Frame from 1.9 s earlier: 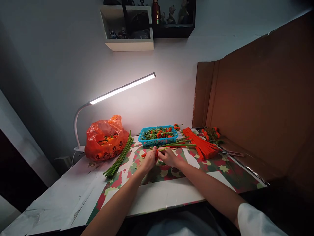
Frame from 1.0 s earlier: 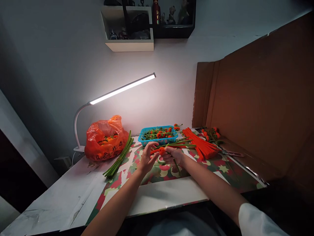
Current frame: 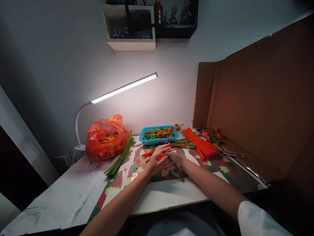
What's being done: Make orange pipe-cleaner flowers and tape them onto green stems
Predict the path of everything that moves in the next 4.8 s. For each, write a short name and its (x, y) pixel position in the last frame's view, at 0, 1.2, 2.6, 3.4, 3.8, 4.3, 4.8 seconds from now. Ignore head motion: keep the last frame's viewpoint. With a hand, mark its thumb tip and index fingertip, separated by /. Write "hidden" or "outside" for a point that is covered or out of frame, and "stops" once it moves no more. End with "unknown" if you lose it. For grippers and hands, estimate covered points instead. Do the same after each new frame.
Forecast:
orange pipe-cleaner flower with green stem: (162, 157) (160, 154) (160, 151) stops
left hand: (168, 156)/(171, 147) (159, 149)/(158, 157) (161, 153)/(157, 158) (155, 146)/(155, 148) (160, 151)/(161, 148) (161, 152)/(161, 145) (159, 151)/(158, 148)
right hand: (159, 153)/(167, 158) (157, 150)/(164, 154) (161, 152)/(165, 156) (158, 150)/(164, 153) (159, 149)/(165, 153) (160, 149)/(164, 153) (159, 148)/(161, 151)

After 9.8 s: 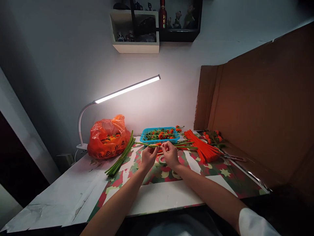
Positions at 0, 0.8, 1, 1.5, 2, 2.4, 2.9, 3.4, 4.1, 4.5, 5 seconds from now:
right hand: (162, 147)/(165, 150) (161, 148)/(159, 148) (160, 148)/(158, 147) (160, 145)/(159, 148) (158, 147)/(159, 150) (156, 149)/(159, 152) (158, 147)/(158, 146) (161, 148)/(160, 149) (164, 146)/(163, 151) (161, 150)/(161, 155) (160, 149)/(160, 150)

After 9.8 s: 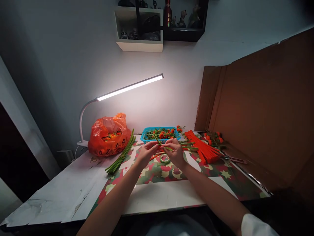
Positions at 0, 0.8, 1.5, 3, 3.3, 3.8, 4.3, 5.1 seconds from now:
left hand: (158, 145)/(157, 143) (159, 146)/(159, 144) (159, 146)/(158, 146) (159, 147)/(157, 152) (160, 146)/(156, 149) (159, 148)/(157, 153) (158, 147)/(156, 151) (161, 152)/(160, 156)
right hand: (162, 147)/(161, 147) (162, 146)/(163, 146) (163, 148)/(159, 148) (161, 145)/(166, 145) (162, 147)/(160, 147) (160, 145)/(161, 150) (160, 145)/(162, 151) (163, 150)/(166, 151)

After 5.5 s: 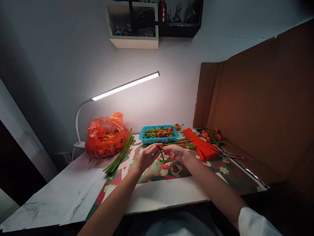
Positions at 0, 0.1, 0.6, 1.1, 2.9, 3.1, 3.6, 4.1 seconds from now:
left hand: (159, 151)/(159, 155) (159, 150)/(159, 155) (159, 147)/(155, 149) (159, 147)/(155, 145) (158, 145)/(157, 147) (158, 146)/(158, 147) (157, 147)/(155, 149) (159, 147)/(156, 149)
right hand: (161, 149)/(162, 149) (161, 149)/(162, 149) (161, 143)/(160, 143) (161, 144)/(162, 146) (162, 144)/(162, 147) stops

